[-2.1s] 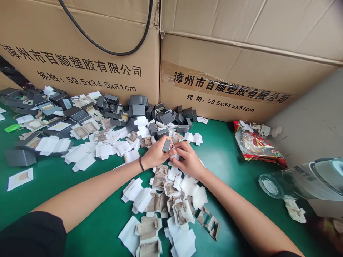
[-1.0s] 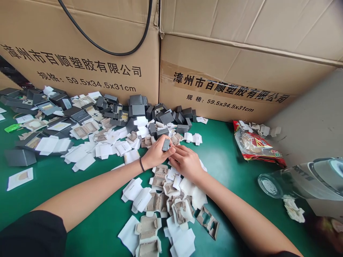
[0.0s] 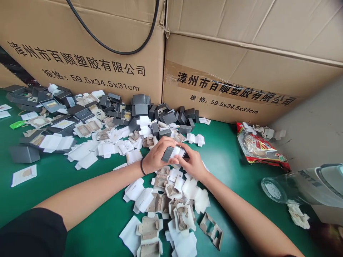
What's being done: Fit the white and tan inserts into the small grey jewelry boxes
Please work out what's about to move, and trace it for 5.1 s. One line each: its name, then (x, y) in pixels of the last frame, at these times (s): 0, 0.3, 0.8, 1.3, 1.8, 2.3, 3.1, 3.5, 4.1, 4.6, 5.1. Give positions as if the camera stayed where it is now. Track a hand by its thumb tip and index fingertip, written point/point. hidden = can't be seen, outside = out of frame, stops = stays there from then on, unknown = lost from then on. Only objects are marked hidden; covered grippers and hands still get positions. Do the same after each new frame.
small grey jewelry box: (173, 153) (176, 157) (175, 151) (174, 151) (176, 150) (180, 148) (180, 148) (176, 150) (174, 148) (171, 150) (171, 150)
left hand: (179, 163)/(176, 148) (180, 166)/(180, 155) (176, 152)/(179, 144) (178, 154)/(181, 144) (178, 154)/(178, 149) (179, 154)/(178, 148) (178, 154)/(177, 153) (178, 153)/(177, 147) (178, 151)/(175, 146) (176, 150)/(177, 147) (175, 150)/(178, 148)
right hand: (176, 156)/(175, 144) (175, 159)/(175, 144) (178, 152)/(178, 146) (180, 150)/(178, 150) (179, 150)/(180, 152) (181, 149)/(182, 152) (181, 150)/(186, 156) (178, 153)/(187, 159) (178, 154)/(187, 161) stops

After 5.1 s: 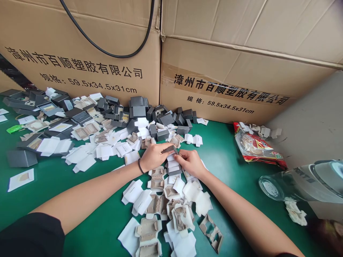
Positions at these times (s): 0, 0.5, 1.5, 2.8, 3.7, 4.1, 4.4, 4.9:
small grey jewelry box: (169, 151) (172, 147) (176, 147) (177, 154) (181, 156) (180, 152) (182, 148) (204, 125)
left hand: (173, 150)/(176, 149) (173, 151)/(173, 143) (175, 152)/(171, 153) (177, 159)/(168, 161) (175, 165)/(186, 159) (175, 160)/(186, 153) (178, 156)/(188, 149) (201, 128)/(209, 125)
right hand: (175, 155)/(184, 163) (176, 152)/(183, 160) (178, 152)/(180, 152) (178, 154)/(182, 155) (177, 158)/(179, 158) (180, 157)/(180, 149) (179, 155)/(179, 142) (205, 140)/(204, 135)

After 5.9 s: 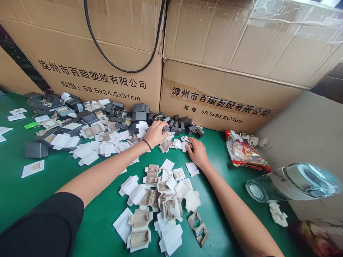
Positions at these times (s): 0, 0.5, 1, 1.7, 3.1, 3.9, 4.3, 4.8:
small grey hinged jewelry box: (166, 129) (175, 138) (172, 143) (186, 148) (166, 139) (164, 135) stops
white and tan folded insert: (188, 141) (183, 143) (179, 154) hidden (173, 152) hidden hidden hidden
left hand: (166, 131)/(169, 126) (176, 151)/(175, 148) (173, 149)/(173, 147) (176, 158)/(179, 155) (166, 134)/(169, 137) stops
right hand: (187, 146)/(187, 140) (184, 148)/(182, 142) (180, 153)/(176, 150) (182, 146)/(182, 144) (174, 155)/(176, 152) (166, 163)/(165, 158) (162, 168)/(164, 164) (170, 159)/(170, 162)

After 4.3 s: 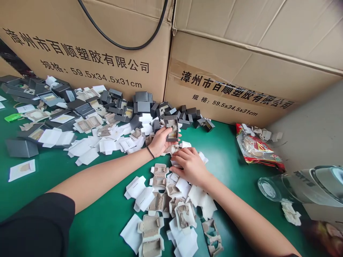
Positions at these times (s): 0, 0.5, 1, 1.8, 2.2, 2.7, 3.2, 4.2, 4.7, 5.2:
small grey jewelry box: (206, 124) (206, 124) (206, 124) (206, 124) (206, 124) (206, 123) (198, 126) (203, 127) stops
small grey hinged jewelry box: (171, 130) (172, 130) (175, 133) (178, 140) (174, 133) (175, 134) (176, 134) (184, 147) (184, 147) (169, 129)
left hand: (172, 128)/(176, 129) (173, 129)/(176, 129) (176, 132)/(179, 132) (179, 138)/(180, 139) (175, 131)/(177, 132) (176, 132)/(176, 133) (177, 132)/(178, 133) (178, 147)/(175, 149) (179, 147)/(177, 149) (166, 130)/(168, 131)
right hand: (171, 166)/(172, 162) (179, 156)/(179, 160) (191, 141)/(192, 137) (195, 141)/(196, 135) (191, 142)/(191, 142) (214, 122)/(205, 117) (203, 125)/(199, 113) (185, 130)/(178, 122) (180, 138)/(176, 134) (188, 147)/(181, 146)

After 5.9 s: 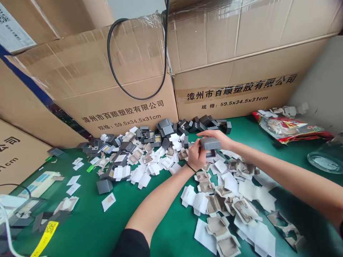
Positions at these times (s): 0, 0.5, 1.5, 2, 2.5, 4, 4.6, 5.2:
small grey hinged jewelry box: (210, 146) (203, 155) (182, 150) (174, 156) (163, 162) (188, 154) (191, 157) (196, 153)
white folded insert: hidden hidden hidden hidden hidden (199, 151) (204, 144) (196, 145)
left hand: (208, 146)/(207, 145) (198, 158)/(197, 162) (179, 148)/(182, 150) (171, 156)/(176, 158) (162, 164)/(165, 164) (186, 149)/(188, 149) (189, 150)/(187, 150) (193, 153)/(194, 152)
right hand: (203, 142)/(197, 139) (190, 140)/(184, 139) unknown

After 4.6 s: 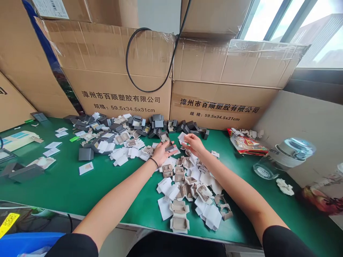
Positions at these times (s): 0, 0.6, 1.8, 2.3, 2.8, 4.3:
white folded insert: (182, 138) (176, 137) hidden hidden (174, 144) (173, 143)
left hand: (170, 141)/(169, 141) (172, 143)/(173, 142) (173, 144)/(175, 141) (175, 145)/(176, 141) (174, 144)/(175, 141) (169, 140)/(175, 139)
right hand: (183, 135)/(187, 138) (178, 144)/(174, 146) (178, 150)/(173, 151) (180, 152)/(172, 151) (182, 149)/(172, 143) (192, 135)/(186, 132)

